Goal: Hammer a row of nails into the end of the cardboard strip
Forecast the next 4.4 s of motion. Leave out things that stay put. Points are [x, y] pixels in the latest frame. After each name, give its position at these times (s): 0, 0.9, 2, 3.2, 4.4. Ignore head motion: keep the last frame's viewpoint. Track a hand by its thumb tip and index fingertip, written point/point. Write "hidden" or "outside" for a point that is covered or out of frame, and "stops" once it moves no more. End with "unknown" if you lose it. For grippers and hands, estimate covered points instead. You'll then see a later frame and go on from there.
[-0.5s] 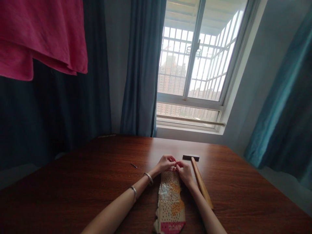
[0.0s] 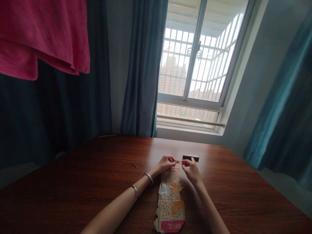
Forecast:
wooden-handled hammer: [196, 167] [197, 173] [196, 182] [199, 180] [199, 177]
left hand: [175, 164]/[176, 163] [175, 164]/[175, 163] [175, 165]/[174, 166] [175, 164]/[176, 161] [157, 160]/[155, 163]
right hand: [182, 165]/[180, 163] [199, 175]/[198, 180] [195, 178]/[190, 181] [199, 176]/[193, 178] [199, 178]/[200, 179]

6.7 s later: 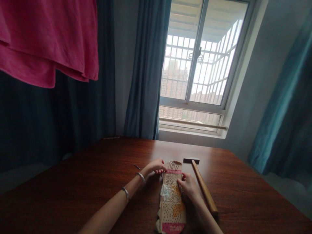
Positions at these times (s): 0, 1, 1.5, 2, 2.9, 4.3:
metal nail: [137, 167] [137, 167] [171, 159] [178, 162] [179, 165] [179, 167]
left hand: [167, 171]/[165, 169] [138, 169]/[135, 169] [171, 161]/[170, 163] [175, 153]/[176, 156] [179, 164]/[179, 164] [180, 166]/[179, 166]
right hand: [179, 179]/[178, 179] [187, 176]/[186, 172] [176, 163]/[173, 163] [182, 162]/[182, 163] [179, 165]/[177, 167] [180, 167]/[177, 167]

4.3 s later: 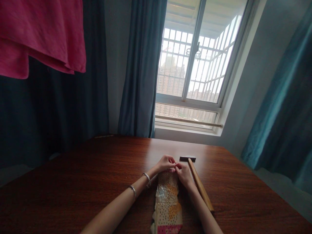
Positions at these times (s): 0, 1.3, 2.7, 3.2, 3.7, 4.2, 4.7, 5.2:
right hand: [176, 166]/[173, 166] [196, 174]/[193, 178] [192, 175]/[189, 179] stops

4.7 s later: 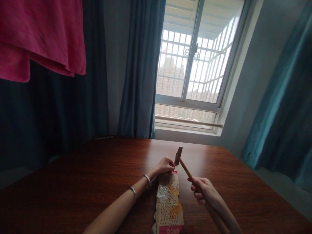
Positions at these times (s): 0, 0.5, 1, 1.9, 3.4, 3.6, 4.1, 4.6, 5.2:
wooden-handled hammer: [196, 185] [196, 184] [198, 179] [200, 183] [197, 184] [199, 183] [200, 181] [199, 180] [197, 182]
right hand: [192, 176]/[189, 180] [192, 176]/[189, 180] [194, 171]/[190, 174] [195, 175]/[191, 179] [194, 176]/[190, 181] [195, 174]/[190, 178] stops

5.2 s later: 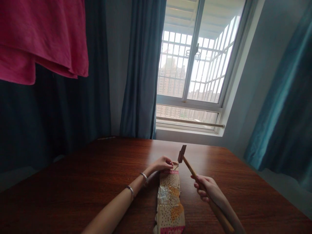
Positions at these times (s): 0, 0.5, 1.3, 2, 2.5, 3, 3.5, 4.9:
wooden-handled hammer: [199, 183] [195, 184] [195, 183] [198, 178] [196, 179] [196, 180] [196, 181] [191, 181]
right hand: [196, 175]/[192, 178] [192, 174]/[188, 179] [190, 175]/[187, 179] [194, 170]/[190, 172] [192, 172]/[189, 175] [192, 173]/[189, 176] [192, 174]/[189, 176] [186, 172]/[184, 177]

